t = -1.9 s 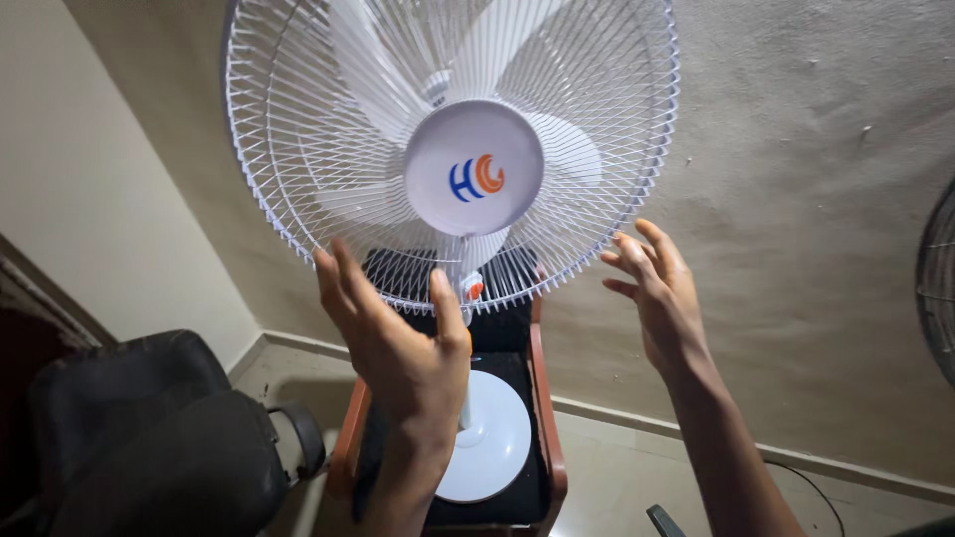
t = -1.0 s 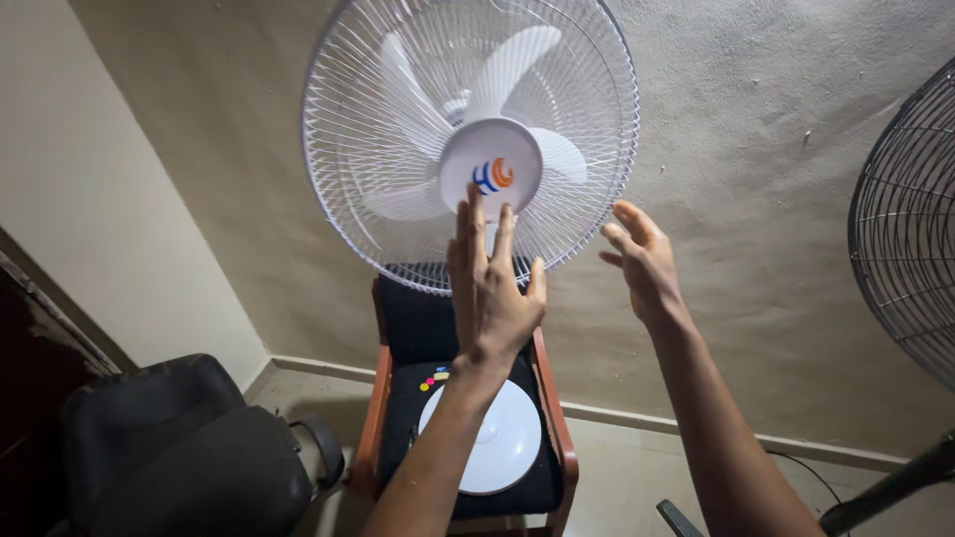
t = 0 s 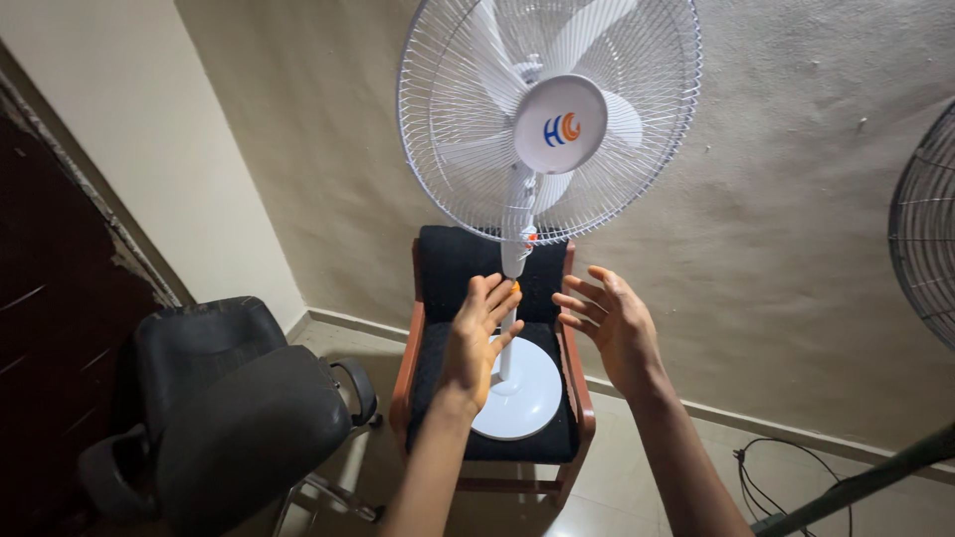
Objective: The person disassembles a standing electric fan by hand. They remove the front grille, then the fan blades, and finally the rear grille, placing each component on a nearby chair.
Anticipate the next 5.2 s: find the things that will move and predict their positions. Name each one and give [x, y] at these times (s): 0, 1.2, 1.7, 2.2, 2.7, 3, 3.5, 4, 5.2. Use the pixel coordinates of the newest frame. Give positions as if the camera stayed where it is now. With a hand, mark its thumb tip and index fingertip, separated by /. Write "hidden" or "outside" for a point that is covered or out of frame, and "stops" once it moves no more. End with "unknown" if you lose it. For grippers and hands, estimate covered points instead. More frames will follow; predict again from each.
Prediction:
white front fan grille with logo: [560, 124] [560, 124] [541, 118] [535, 108] [533, 110] [527, 112] [534, 109] [522, 114] [525, 120]
left hand: [471, 281]/[498, 275] [581, 230]/[584, 251] [560, 200]/[566, 215] [555, 187]/[554, 202] [554, 189]/[560, 197] [549, 190]/[556, 193] [554, 191]/[556, 197] [542, 195]/[558, 201] [466, 247]/[468, 246]
right hand: [613, 279]/[588, 269] [669, 179]/[648, 176] [656, 160]/[637, 162] [652, 129]/[640, 136] [646, 130]/[636, 139] [643, 131]/[633, 138] [652, 127]/[642, 136] [639, 132]/[639, 143] [657, 101]/[644, 88]

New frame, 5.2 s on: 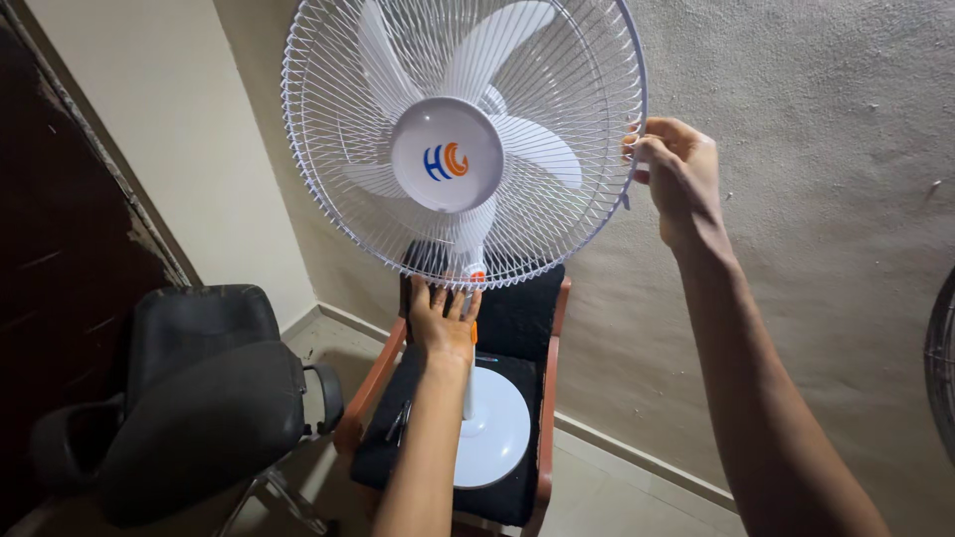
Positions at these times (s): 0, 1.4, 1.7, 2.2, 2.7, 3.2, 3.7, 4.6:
white front fan grille with logo: [446, 155] [541, 162] [544, 165] [549, 166] [546, 168] [546, 165] [539, 165] [548, 167]
white standing fan: [470, 239] [490, 235] [487, 236] [492, 231] [487, 231] [483, 231] [471, 229] [475, 224]
left hand: [411, 279]/[426, 275] [466, 289]/[471, 275] [463, 289]/[477, 281] [455, 284]/[466, 283] [444, 282]/[451, 267] [392, 245]/[405, 233] [364, 198]/[370, 188] [376, 182]/[385, 182]
right hand: [639, 145]/[630, 127] [529, 302]/[524, 292] [523, 298]/[521, 293] [517, 295]/[515, 287] [507, 298]/[506, 287] [442, 290]/[444, 279] [417, 275]/[416, 260] [460, 252]/[423, 251]

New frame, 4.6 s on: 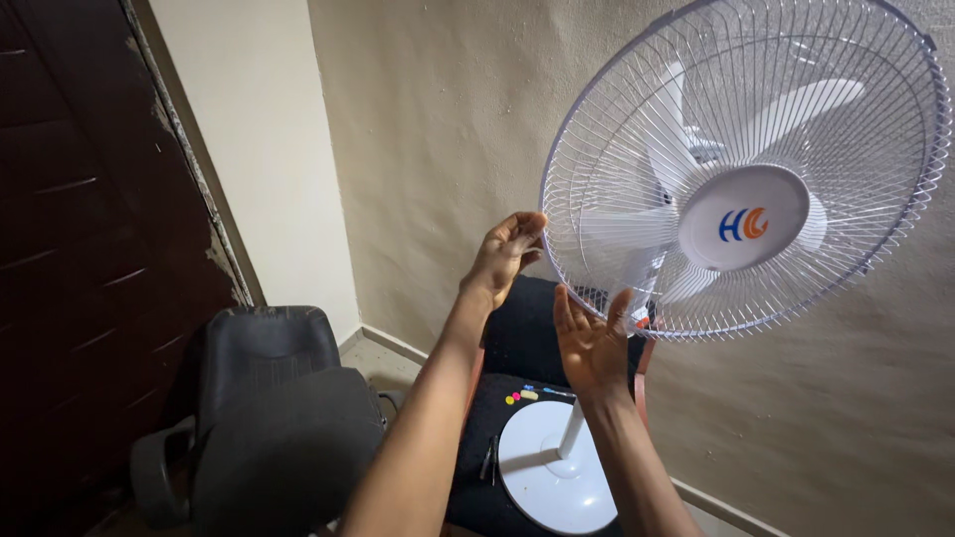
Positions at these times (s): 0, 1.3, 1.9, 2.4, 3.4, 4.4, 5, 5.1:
white front fan grille with logo: [743, 218] [778, 214] [753, 211] [752, 197] [745, 190] [714, 175] [724, 172] [725, 170]
white standing fan: [642, 268] [621, 268] [598, 259] [598, 249] [598, 232] [585, 219] stops
left hand: [542, 223]/[546, 222] [575, 232]/[566, 237] [578, 232]/[557, 237] [585, 235]/[558, 236] [593, 249]/[564, 246] [581, 247]/[560, 250] [577, 280]/[577, 266] [583, 259]/[561, 260]
right hand: [631, 298]/[571, 292] [677, 298]/[606, 297] [660, 286]/[650, 294] [679, 283]/[641, 313] [682, 283]/[640, 290] [690, 290]/[645, 280] [696, 293]/[644, 285] [697, 291]/[642, 287]

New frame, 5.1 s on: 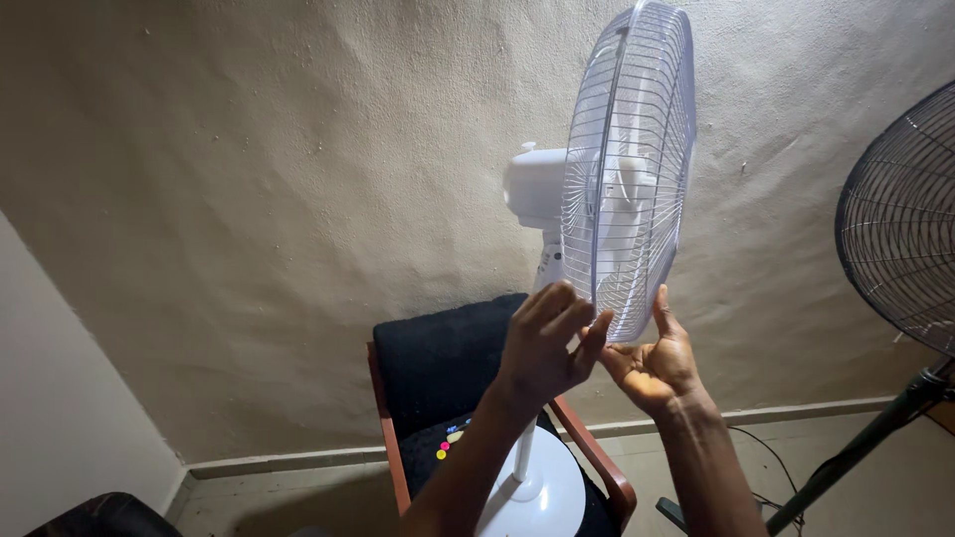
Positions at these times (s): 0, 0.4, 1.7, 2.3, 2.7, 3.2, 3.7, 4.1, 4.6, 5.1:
white front fan grille with logo: [675, 185] [698, 193] [664, 193] [658, 197] [636, 199] [628, 198] [644, 195] [631, 202] [714, 202] [710, 191]
white standing fan: [554, 260] [573, 261] [597, 287] [602, 285] [588, 290] [578, 289] [593, 289] [584, 290] [667, 305] [655, 300]
left hand: [610, 318]/[585, 327] [609, 296]/[571, 316] [559, 302]/[549, 300] [560, 315]/[540, 306] [522, 316]/[523, 329] [510, 318]/[520, 338] [596, 310]/[558, 327] [698, 234]/[653, 207] [655, 146]/[615, 116] [613, 63]/[584, 52]
right hand: [666, 291]/[604, 301] [664, 295]/[604, 339] [667, 263]/[637, 272] [665, 266]/[647, 266] [656, 267]/[629, 266] [652, 267]/[624, 273] [649, 260]/[625, 276] [657, 270]/[669, 253] [650, 257]/[703, 164] [620, 220]/[665, 125]

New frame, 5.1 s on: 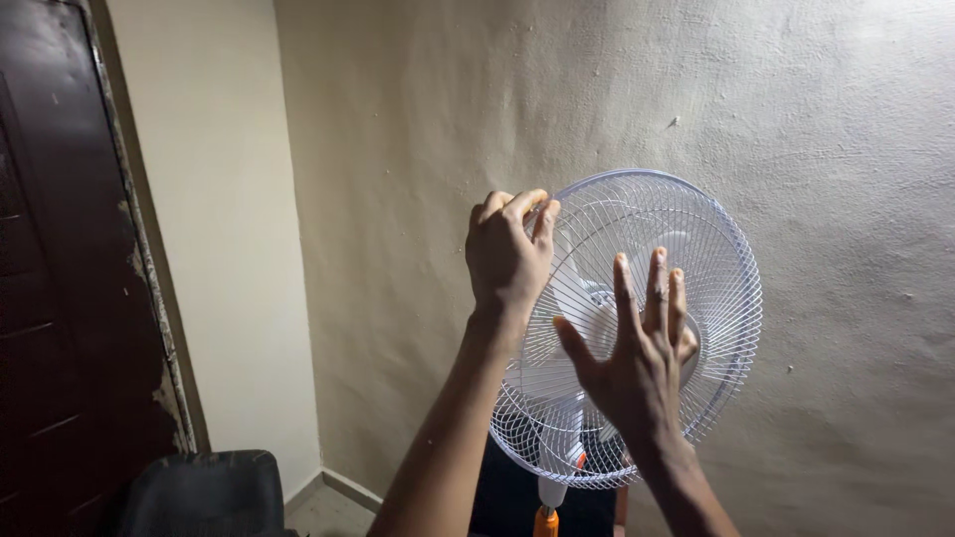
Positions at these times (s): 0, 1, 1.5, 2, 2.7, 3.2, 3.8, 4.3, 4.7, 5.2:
white front fan grille with logo: [654, 334] [667, 352] [665, 343] [665, 342] [671, 345] [665, 344] [666, 341] [661, 344] [667, 339] [673, 342]
left hand: [554, 203]/[538, 192] [578, 189]/[562, 200] [583, 179]/[558, 205] [582, 176]/[560, 204] [592, 171]/[571, 196] [590, 184]/[552, 205] [590, 189]/[558, 205] [581, 177]/[559, 198] [569, 180]/[542, 197] [575, 171]/[552, 211]
right hand: [558, 331]/[622, 263] [606, 179]/[610, 153] [600, 169]/[612, 173] [597, 168]/[613, 174] [609, 170]/[626, 173] [605, 173]/[614, 170] [604, 172]/[616, 166] [610, 168]/[621, 168] [603, 170]/[618, 166] [619, 162]/[628, 161]

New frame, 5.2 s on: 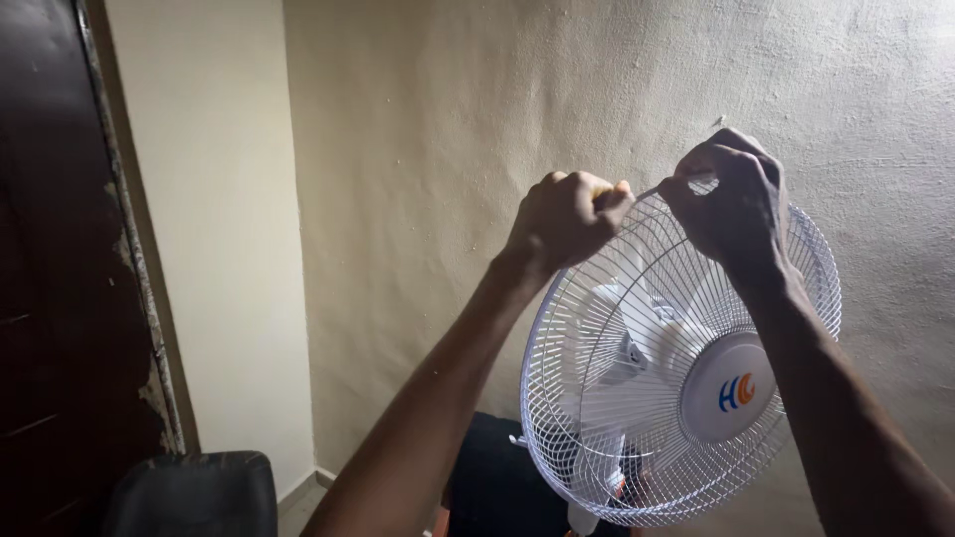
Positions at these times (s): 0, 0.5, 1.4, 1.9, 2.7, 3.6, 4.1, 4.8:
white front fan grille with logo: [728, 386] [728, 386] [729, 379] [716, 373] [711, 376] [728, 389] [760, 518] outside
white standing fan: [598, 456] [599, 456] [606, 436] [599, 429] stops
left hand: [625, 186]/[595, 229] [588, 259]/[550, 257] [592, 428]/[525, 428] [580, 420]/[509, 421] [616, 434]/[509, 430] [628, 475]/[515, 476] outside outside
right hand: [671, 176]/[682, 176] [674, 180]/[689, 180] [761, 244]/[821, 204] [783, 343]/[843, 323] [773, 386]/[817, 364] [793, 386]/[844, 362] [946, 511]/[849, 463] outside

